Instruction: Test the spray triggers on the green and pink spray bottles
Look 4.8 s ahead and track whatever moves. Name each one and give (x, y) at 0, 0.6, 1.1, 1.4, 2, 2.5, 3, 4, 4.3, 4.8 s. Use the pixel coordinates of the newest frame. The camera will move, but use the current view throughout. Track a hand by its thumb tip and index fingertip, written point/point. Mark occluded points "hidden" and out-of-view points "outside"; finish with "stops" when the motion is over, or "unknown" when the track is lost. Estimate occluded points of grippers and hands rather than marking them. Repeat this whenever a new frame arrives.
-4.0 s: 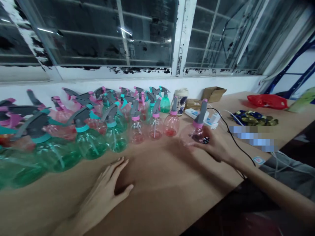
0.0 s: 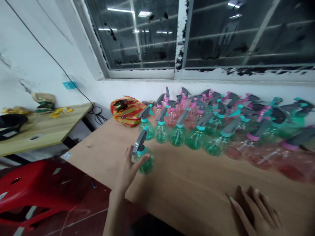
green spray bottle: (144, 157) (196, 171) (216, 185) (220, 189) (211, 166) (214, 159) (216, 158) (215, 157) stops
left hand: (147, 154)/(141, 151) (203, 172)/(192, 165) (235, 191)/(218, 163) (237, 182)/(235, 162) (218, 160)/(231, 149) (223, 154)/(238, 144) (229, 151)/(229, 151) (223, 153)/(232, 149) (222, 151)/(229, 149) (220, 152)/(227, 144)
right hand: (242, 215)/(231, 200) (217, 204)/(224, 180) (209, 206)/(219, 178) (206, 211)/(217, 178) (231, 202)/(225, 180) (223, 177)/(215, 166) stops

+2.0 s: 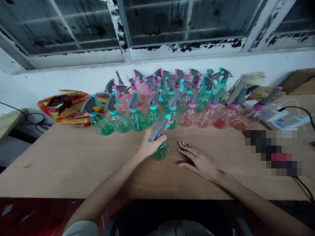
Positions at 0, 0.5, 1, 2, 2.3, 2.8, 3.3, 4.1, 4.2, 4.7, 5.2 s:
green spray bottle: (159, 143) (161, 136) stops
left hand: (164, 136)/(172, 124) (167, 129)/(176, 118) (170, 126)/(172, 125) (168, 128)/(174, 123) (167, 127)/(171, 124) (166, 128)/(171, 120) (167, 128)/(172, 122) (166, 128)/(170, 122) (166, 128)/(170, 122) (166, 126)/(169, 124) (166, 127)/(171, 121)
right hand: (181, 164)/(177, 149) (176, 147)/(170, 141) stops

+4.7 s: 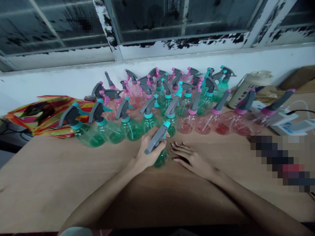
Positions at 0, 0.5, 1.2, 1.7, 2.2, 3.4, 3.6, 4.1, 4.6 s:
green spray bottle: (158, 150) (159, 150) (159, 151) (159, 151) (158, 151) (144, 157) (123, 161) (60, 158) (62, 151)
left hand: (165, 140)/(168, 137) (164, 142)/(170, 133) (164, 141)/(168, 137) (165, 141)/(168, 137) (166, 140)/(168, 138) (152, 152)/(150, 146) (127, 155)/(126, 148) (56, 146)/(53, 144) unknown
right hand: (177, 161)/(170, 151) (177, 160)/(171, 151) (177, 161)/(170, 152) (177, 160)/(170, 151) (177, 161)/(170, 151) (179, 162)/(171, 152) (179, 162)/(172, 153) (157, 166)/(156, 159) (84, 152)/(93, 138)

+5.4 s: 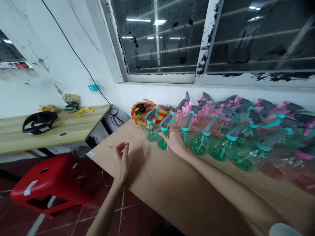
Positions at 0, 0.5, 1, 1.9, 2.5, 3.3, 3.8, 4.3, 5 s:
green spray bottle: (164, 136) (167, 168) (216, 189) (252, 179) (256, 178) (253, 177) stops
left hand: (127, 145)/(126, 142) (177, 161)/(171, 141) (235, 178)/(238, 165) (266, 173)/(287, 166) (273, 169)/(279, 173) (272, 171)/(281, 168) (267, 169)/(280, 169) (270, 170)/(280, 165) (273, 170)/(281, 167)
right hand: (160, 133)/(165, 130) (168, 170)/(166, 155) (215, 197)/(216, 176) (261, 189)/(253, 174) (265, 189)/(255, 174) unknown

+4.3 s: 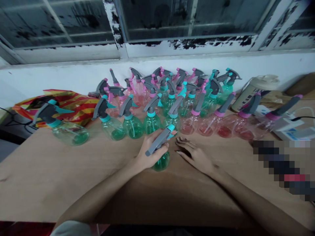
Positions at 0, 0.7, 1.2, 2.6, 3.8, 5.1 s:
green spray bottle: (160, 153) (160, 154) (160, 153) (160, 154) (158, 156) (90, 135)
left hand: (168, 144)/(175, 136) (169, 143)/(175, 137) (169, 143)/(175, 137) (169, 142)/(171, 142) (160, 158)/(157, 145) (87, 133)/(76, 126)
right hand: (180, 153)/(176, 144) (180, 153)/(176, 144) (180, 153)/(175, 144) (180, 153)/(176, 144) (180, 154)/(176, 145) (102, 135)/(115, 120)

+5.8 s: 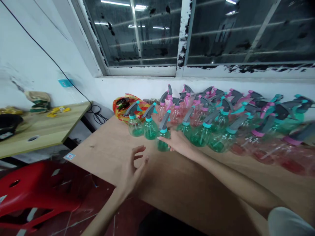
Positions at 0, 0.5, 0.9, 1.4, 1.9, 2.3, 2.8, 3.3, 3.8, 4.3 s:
green spray bottle: (163, 138) (187, 170) (208, 169) (224, 161) (226, 158) stops
left hand: (147, 158)/(143, 148) (198, 159)/(194, 144) (210, 159)/(217, 141) (227, 153)/(235, 146) (235, 151)/(233, 151) (231, 152)/(240, 148) (229, 154)/(237, 150) (231, 152)/(237, 146) (235, 153)/(238, 145) (230, 152)/(236, 148)
right hand: (159, 138)/(165, 133) (181, 178)/(188, 164) (229, 187)/(225, 165) (229, 177)/(224, 159) (230, 176)/(227, 154) (231, 173)/(230, 154) (232, 173)/(229, 154) (232, 173)/(229, 154) (233, 171)/(230, 153) (233, 171)/(229, 154)

